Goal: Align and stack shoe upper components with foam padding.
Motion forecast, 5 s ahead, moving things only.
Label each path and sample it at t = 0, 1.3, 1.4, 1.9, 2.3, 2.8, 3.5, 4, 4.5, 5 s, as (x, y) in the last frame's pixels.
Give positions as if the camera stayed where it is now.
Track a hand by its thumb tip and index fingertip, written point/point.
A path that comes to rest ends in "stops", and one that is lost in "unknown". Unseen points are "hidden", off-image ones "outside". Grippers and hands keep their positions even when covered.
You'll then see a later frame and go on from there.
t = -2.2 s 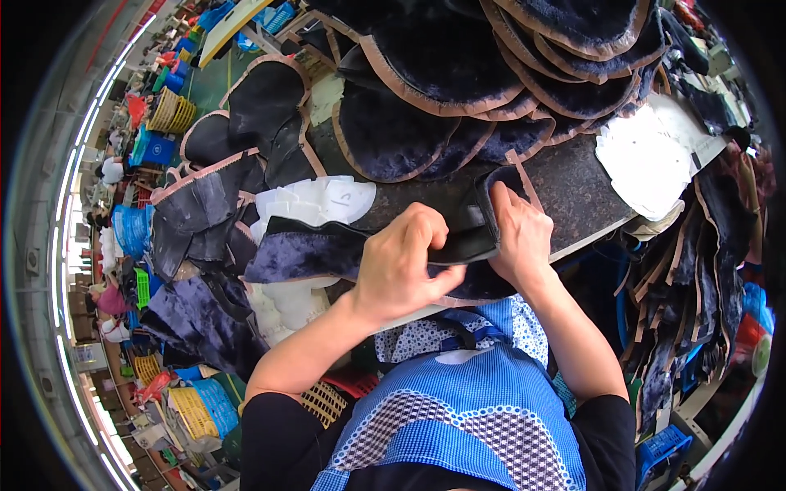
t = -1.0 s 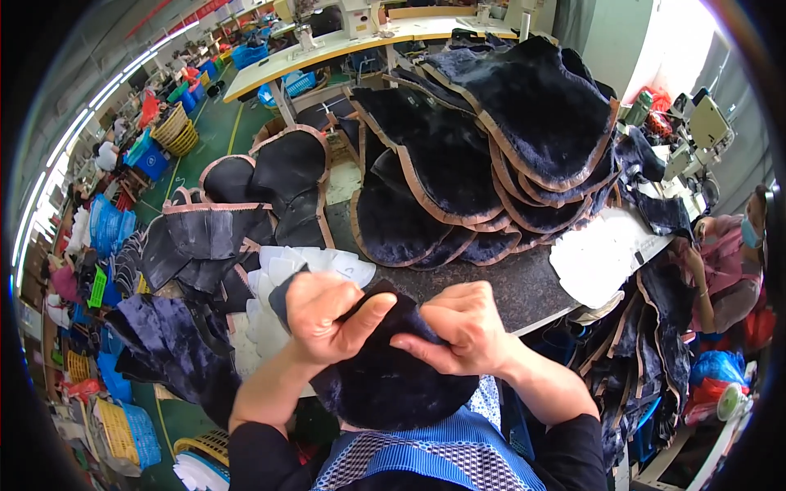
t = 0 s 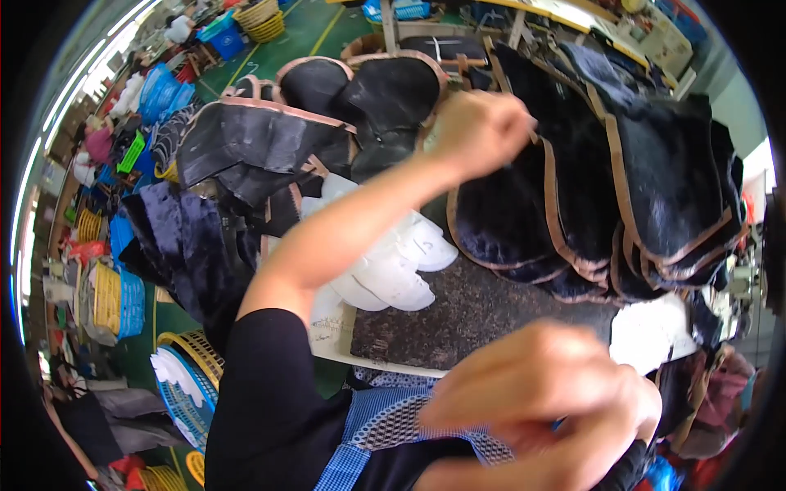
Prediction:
black leather shoe upper with tan trim: (387, 113) (467, 322) (476, 317) (457, 333) (451, 339) stops
white notched foam heel pad: hidden hidden hidden hidden hidden (388, 219) (364, 192) (358, 181) (399, 102) (411, 382)
left hand: (518, 123)/(507, 123) (497, 367)/(525, 356) (490, 370)/(517, 355) (427, 377)/(436, 341) (358, 296)/(346, 274) unknown
right hand: (511, 474)/(494, 464) (628, 342)/(609, 323) (628, 360)/(626, 348) (458, 317)/(456, 299) (418, 263)/(414, 252) (367, 196)/(380, 184) (371, 220)/(383, 204) (371, 217)/(371, 211) (422, 87)/(435, 88) (448, 382)/(451, 380)

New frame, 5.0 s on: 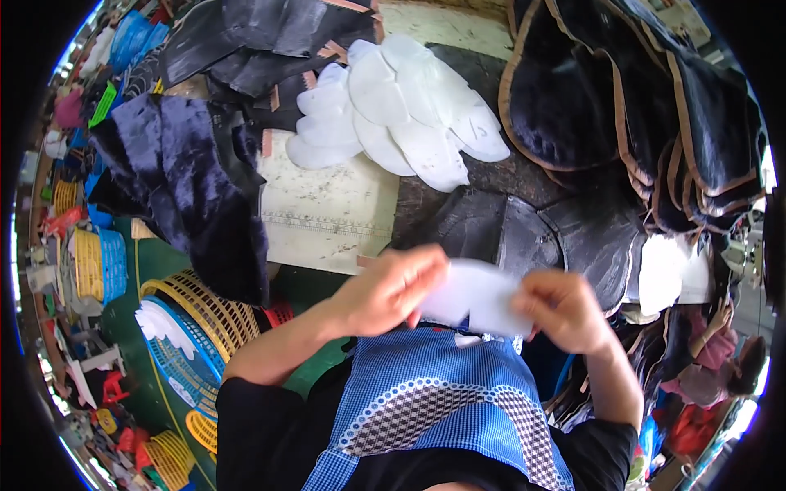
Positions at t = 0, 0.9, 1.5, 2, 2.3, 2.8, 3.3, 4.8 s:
black leather shoe upper with tan trim: (540, 239) (545, 234) (540, 237) (534, 237) (541, 225) (518, 218) (569, 227) (590, 243)
white notched foam heel pad: (475, 297) (489, 257) (503, 244) (497, 245) (502, 240) (510, 230) hidden (502, 242)
white foam toe pad: hidden hidden hidden hidden hidden hidden (662, 286) (629, 308)
left hand: (448, 278)/(441, 292) (451, 239)/(431, 222) (493, 257)/(502, 223) (471, 264)/(487, 253) (507, 225)/(506, 205) (436, 238)/(467, 216) (614, 311)/(637, 288) (566, 292)/(550, 277)
right hand: (519, 297)/(517, 295) (537, 247)/(552, 251) (510, 270)/(518, 236) (506, 274)/(508, 245) (540, 240)/(529, 223) (586, 304)/(599, 285) (644, 291)/(651, 286) (572, 309)/(559, 322)

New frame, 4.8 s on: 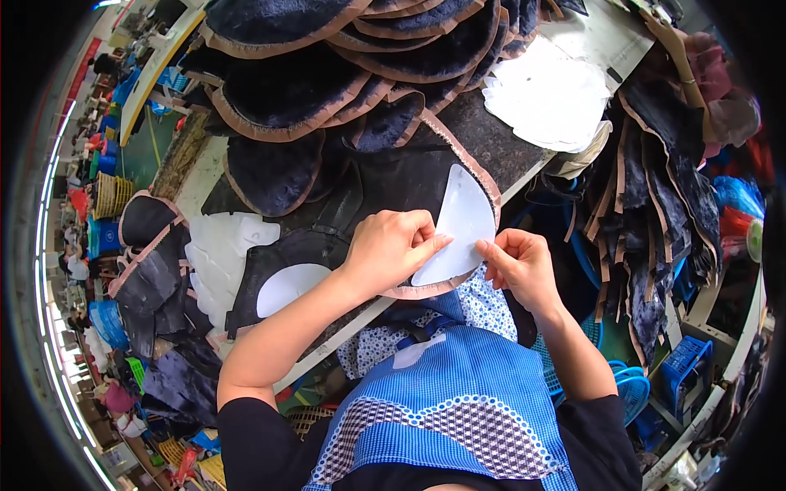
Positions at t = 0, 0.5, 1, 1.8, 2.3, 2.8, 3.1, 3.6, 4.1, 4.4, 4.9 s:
black leather shoe upper with tan trim: (356, 221) (377, 219) (339, 233) stops
white foam toe pad: (461, 227) (462, 190) (437, 220) stops
navy fur lining with black band: (184, 387) (184, 387) (184, 387) (232, 406) (303, 350) (299, 341) (303, 362) (314, 355) (361, 360) (352, 361) (321, 384)
left hand: (447, 240)/(422, 244) (458, 258)/(445, 235) (198, 389)/(188, 396) (163, 470)/(147, 413) (248, 375)/(237, 354) (235, 351)/(225, 329) (248, 361)/(239, 336) (299, 324)/(284, 309) (306, 353)/(303, 358) (311, 354)/(305, 349) (332, 369)/(308, 354)
right hand: (478, 242)/(485, 261) (498, 196)/(501, 192) (471, 152)/(479, 147) (198, 419)/(203, 412) (431, 250)/(422, 230) (430, 299)/(419, 259) (432, 338)/(461, 302) (315, 306)/(329, 295) (348, 392)/(317, 372) (348, 379)/(337, 357) (354, 344)/(356, 330)

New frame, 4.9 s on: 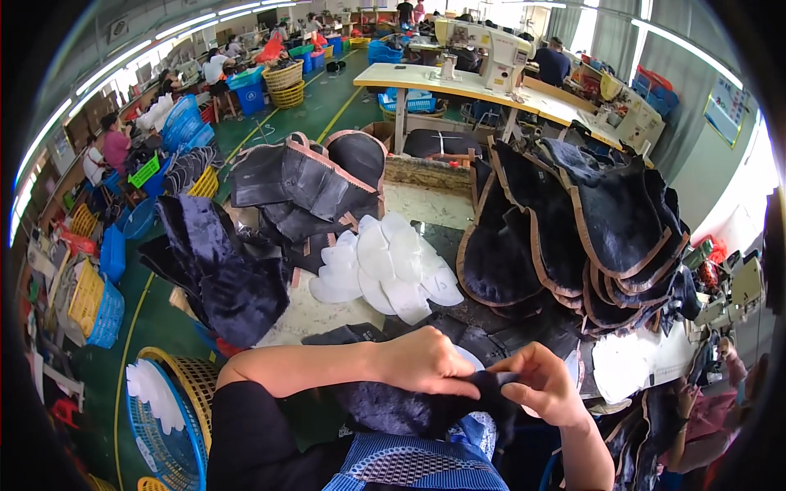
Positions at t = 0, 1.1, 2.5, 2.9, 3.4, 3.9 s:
black leather shoe upper with tan trim: (504, 338) (504, 338) (504, 338) (504, 338) (479, 335) (456, 335)
navy fur lining with black band: (424, 403) (465, 416) (462, 374) (463, 383) (458, 381) (452, 382)
left hand: (472, 399)/(452, 380) (435, 369)/(423, 366) (436, 333)/(413, 330) (437, 339)/(419, 338) (439, 334)/(421, 334) (438, 346)/(430, 343)
right hand: (501, 396)/(509, 391) (581, 402)/(589, 398) (497, 343)/(503, 343) (493, 352)/(500, 350) (489, 340)/(496, 333) (468, 348)/(468, 336)

